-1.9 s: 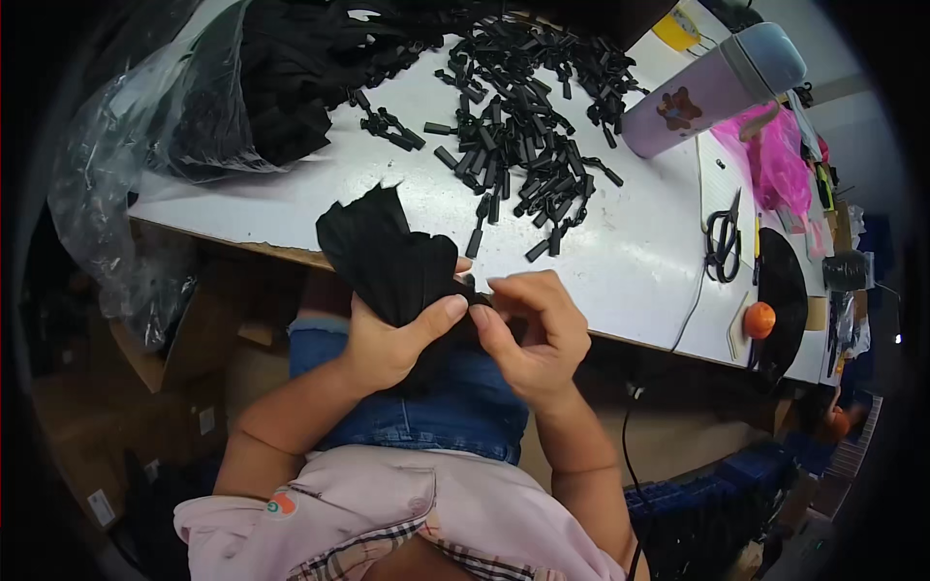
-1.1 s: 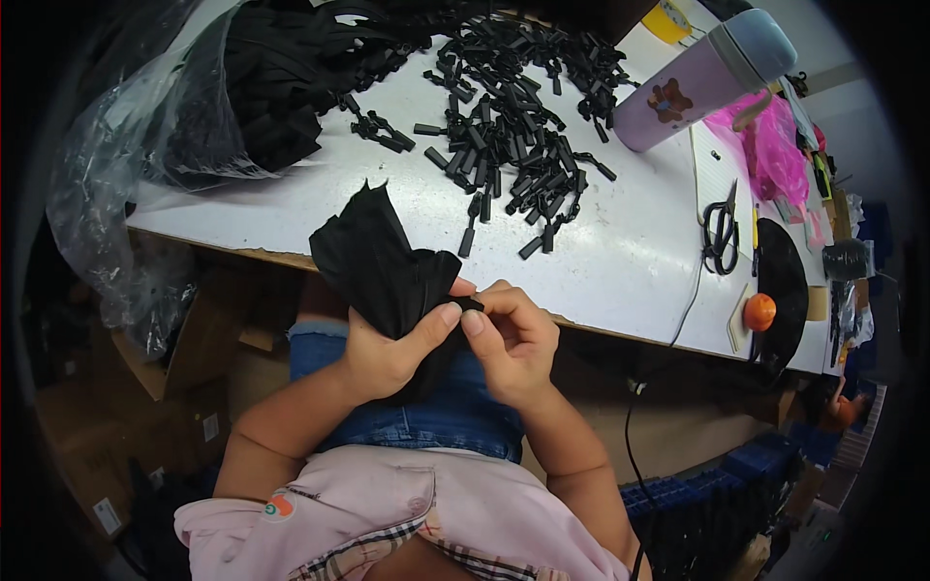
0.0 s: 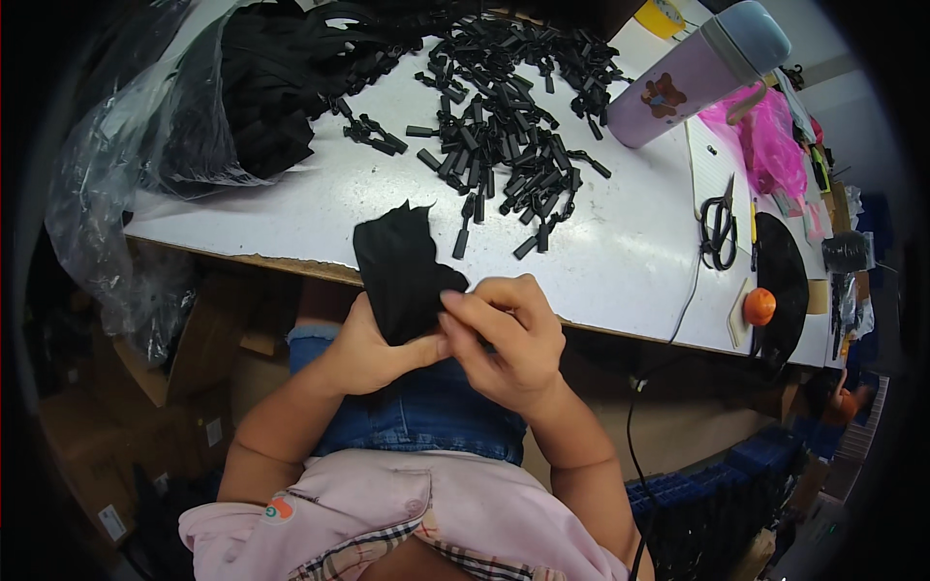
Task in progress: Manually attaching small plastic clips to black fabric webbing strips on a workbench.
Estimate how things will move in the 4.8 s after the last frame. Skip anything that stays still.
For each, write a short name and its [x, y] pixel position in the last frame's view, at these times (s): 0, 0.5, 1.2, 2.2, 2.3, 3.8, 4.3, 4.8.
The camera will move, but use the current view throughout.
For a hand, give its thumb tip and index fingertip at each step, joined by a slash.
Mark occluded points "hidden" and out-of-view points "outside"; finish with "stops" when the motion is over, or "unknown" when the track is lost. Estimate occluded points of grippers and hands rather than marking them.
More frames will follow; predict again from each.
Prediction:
bundle of black fabric strips: [403, 276] [365, 295] [357, 266] [392, 254] [393, 247] [391, 261] [396, 258] [381, 260]
black plastic clip with pull tab: [480, 205] [480, 205] [488, 228] hidden hidden [489, 233] stops
left hand: [447, 335]/[448, 291] [450, 338]/[445, 330] [418, 283]/[413, 267] [448, 285]/[452, 268] [449, 271]/[454, 256] [449, 292]/[446, 276] [454, 294]/[454, 280] [450, 288]/[452, 264]
right hand: [453, 311]/[452, 289] [464, 323]/[458, 320] [494, 256]/[500, 245] [462, 288]/[464, 278] [466, 278]/[466, 269] [470, 268]/[473, 261] [471, 286]/[481, 279] [469, 292]/[473, 272]

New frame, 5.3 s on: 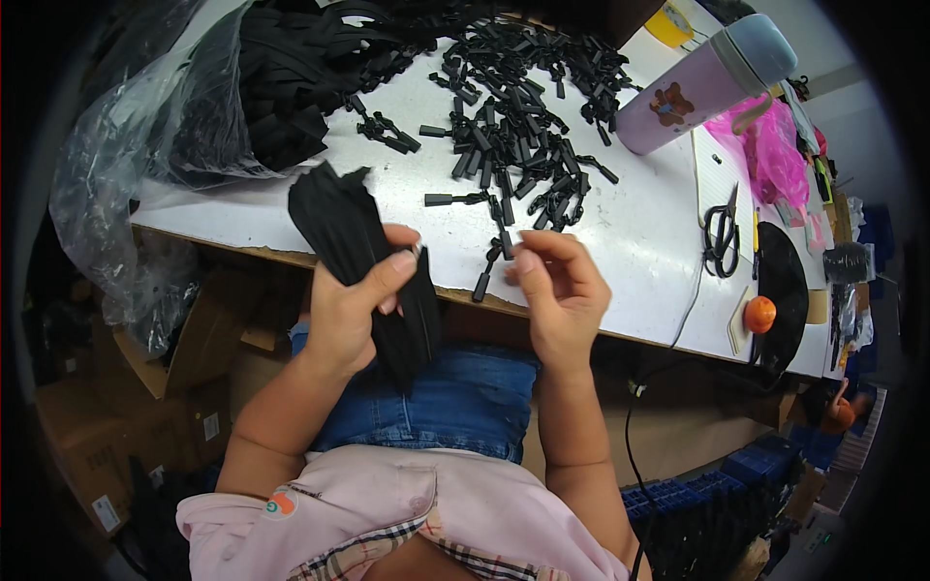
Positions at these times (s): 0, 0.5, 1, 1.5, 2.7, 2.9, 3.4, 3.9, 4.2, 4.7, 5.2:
bundle of black fabric strips: [357, 250] [388, 264] [402, 268] [406, 269] [397, 268] [395, 265] [391, 269] [386, 270] [390, 270] [415, 273] [380, 276]
black plastic clip with pull tab: [487, 270] [483, 279] [479, 288] [475, 298] [472, 282] [476, 291] [469, 290] [462, 289] hidden hidden hidden
left hand: [411, 256]/[409, 239] [449, 292]/[443, 287] [459, 301]/[454, 289] [462, 309]/[459, 293] [464, 312]/[471, 298] [463, 306]/[469, 293] [465, 308]/[469, 290] [458, 318]/[465, 302] [454, 321]/[451, 315] [450, 332]/[454, 304] [447, 310]/[447, 295]
right hand: [519, 259]/[521, 239] [505, 251]/[508, 248] [513, 266]/[509, 253] [495, 303]/[487, 268] [484, 319]/[488, 314] [480, 309]/[484, 305] [479, 317]/[474, 314] [469, 323]/[478, 310] [463, 339]/[469, 326] [456, 309]/[457, 278] [465, 313]/[461, 311]

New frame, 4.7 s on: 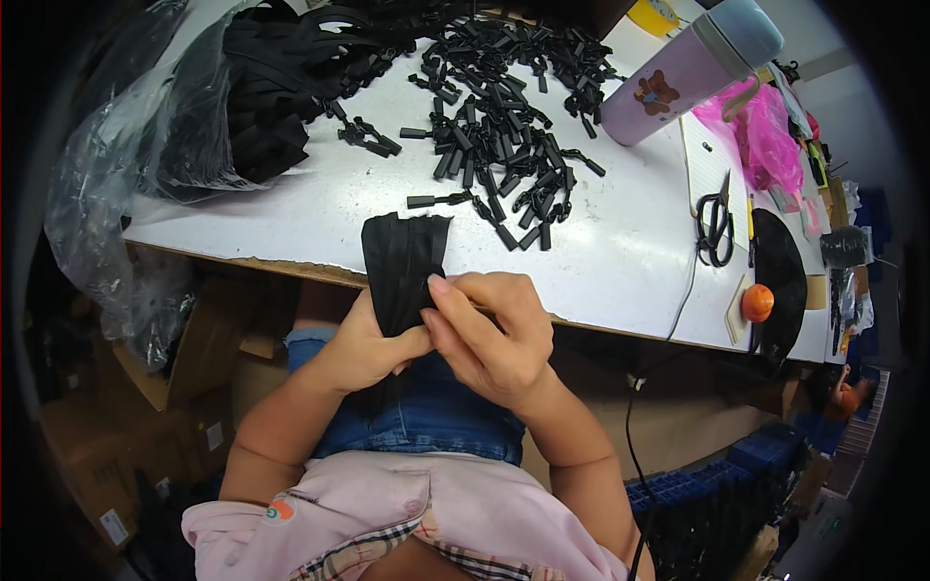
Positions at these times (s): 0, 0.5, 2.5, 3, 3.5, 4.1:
bundle of black fabric strips: [401, 276] [365, 281] [301, 244] [302, 238] [287, 254] [358, 274]
black plastic clip with pull tab: [497, 225] [497, 225] [497, 225] [497, 225] [497, 225] [491, 188]
left hand: [439, 334]/[442, 306] [433, 312]/[433, 298] [367, 260]/[367, 254] [366, 262]/[368, 250] [327, 261]/[347, 263] [405, 298]/[407, 288]
right hand: [443, 310]/[441, 280] [451, 315]/[448, 313] unknown

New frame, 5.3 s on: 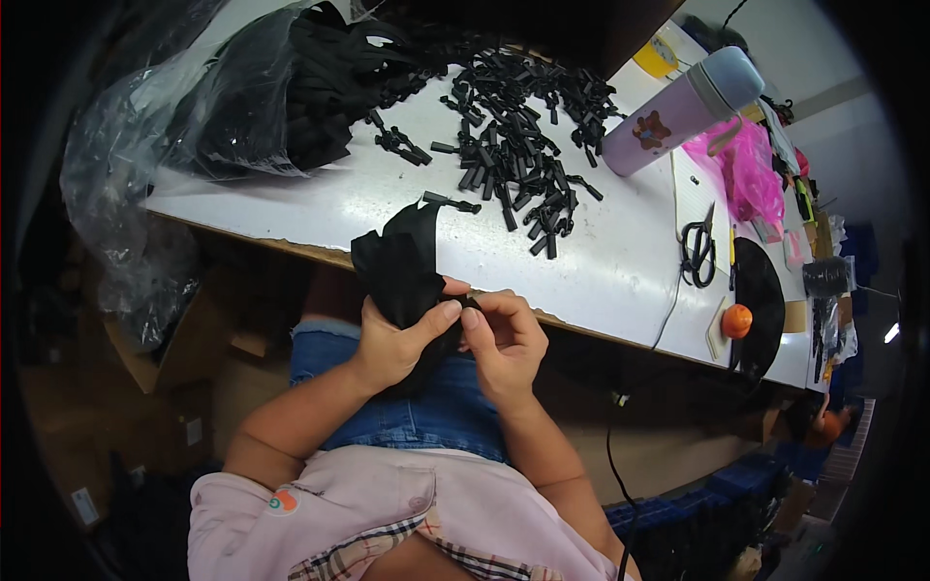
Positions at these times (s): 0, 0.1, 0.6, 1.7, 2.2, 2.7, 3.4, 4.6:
bundle of black fabric strips: [403, 276] [400, 278] [410, 285] [407, 282] [415, 289] [415, 290] [411, 273] [408, 265]
black plastic clip with pull tab: [469, 301] [466, 297] hidden [470, 318] [467, 314] [458, 316] hidden hidden
left hand: [456, 308]/[458, 286] [454, 309]/[456, 286] [453, 322]/[462, 304] [462, 329]/[462, 310] [464, 336]/[462, 317] [454, 336]/[454, 316] [452, 307]/[451, 302] [449, 290]/[452, 285]
right hand: [466, 314]/[475, 304] [466, 312]/[471, 306] [468, 324]/[468, 322] [469, 327]/[463, 327] [473, 331]/[481, 315] [468, 332]/[473, 317] [452, 342]/[451, 316] [528, 244]/[531, 226]

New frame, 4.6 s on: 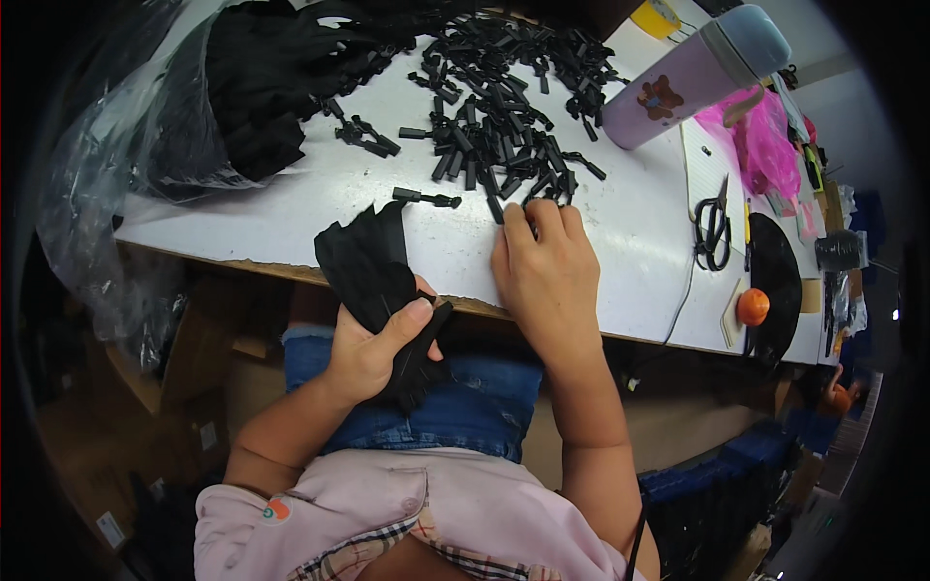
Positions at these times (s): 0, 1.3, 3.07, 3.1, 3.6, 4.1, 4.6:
bundle of black fabric strips: [375, 279] [373, 279] [375, 277] [377, 277] [408, 268] [378, 296] [404, 270]
black plastic clip with pull tab: hidden [445, 284] [463, 310] [462, 311] hidden hidden hidden
black plastic clip with pull tab: hidden [555, 236] [555, 236] [555, 236] [555, 236] [555, 236] [524, 249]
left hand: [423, 304]/[429, 296] [447, 308]/[444, 291] [445, 329]/[450, 309] [445, 325]/[448, 310] [442, 319]/[446, 300] [453, 345]/[459, 322] [450, 303]/[457, 290]
right hand: [517, 237]/[518, 216] [468, 310]/[473, 293] [458, 335]/[467, 320] [459, 333]/[471, 318] [442, 328]/[448, 297] [469, 331]/[465, 328] [533, 231]/[538, 225]

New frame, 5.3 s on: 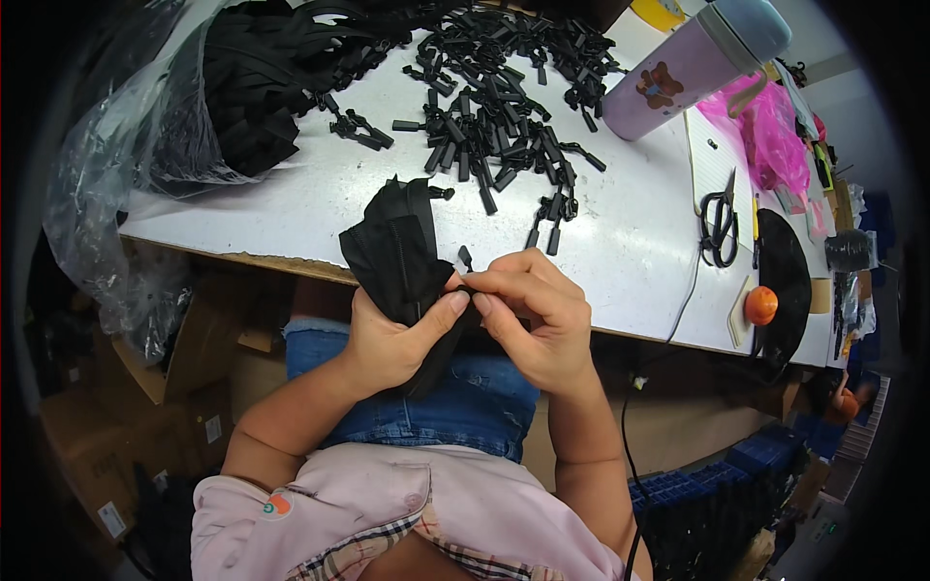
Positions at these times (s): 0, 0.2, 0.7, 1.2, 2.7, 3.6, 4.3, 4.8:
bundle of black fabric strips: [400, 261] [404, 259] [408, 263] [387, 264] [377, 252] [371, 267] [370, 261] [386, 261]
black plastic clip with pull tab: [466, 263] [459, 273] [457, 271] [464, 292] hidden hidden hidden hidden
left hand: [457, 298]/[457, 280] [454, 304]/[454, 285] [456, 307]/[456, 294] [446, 306]/[448, 283] [437, 292]/[440, 286] [442, 317]/[440, 295] [421, 287]/[433, 292] [449, 291]/[448, 282]
right hand: [485, 301]/[475, 281] [483, 299]/[476, 283] [483, 305]/[466, 288] [468, 309]/[472, 300] [450, 340]/[453, 314] [458, 317]/[458, 310] [566, 244]/[562, 226] [543, 219]/[551, 217]

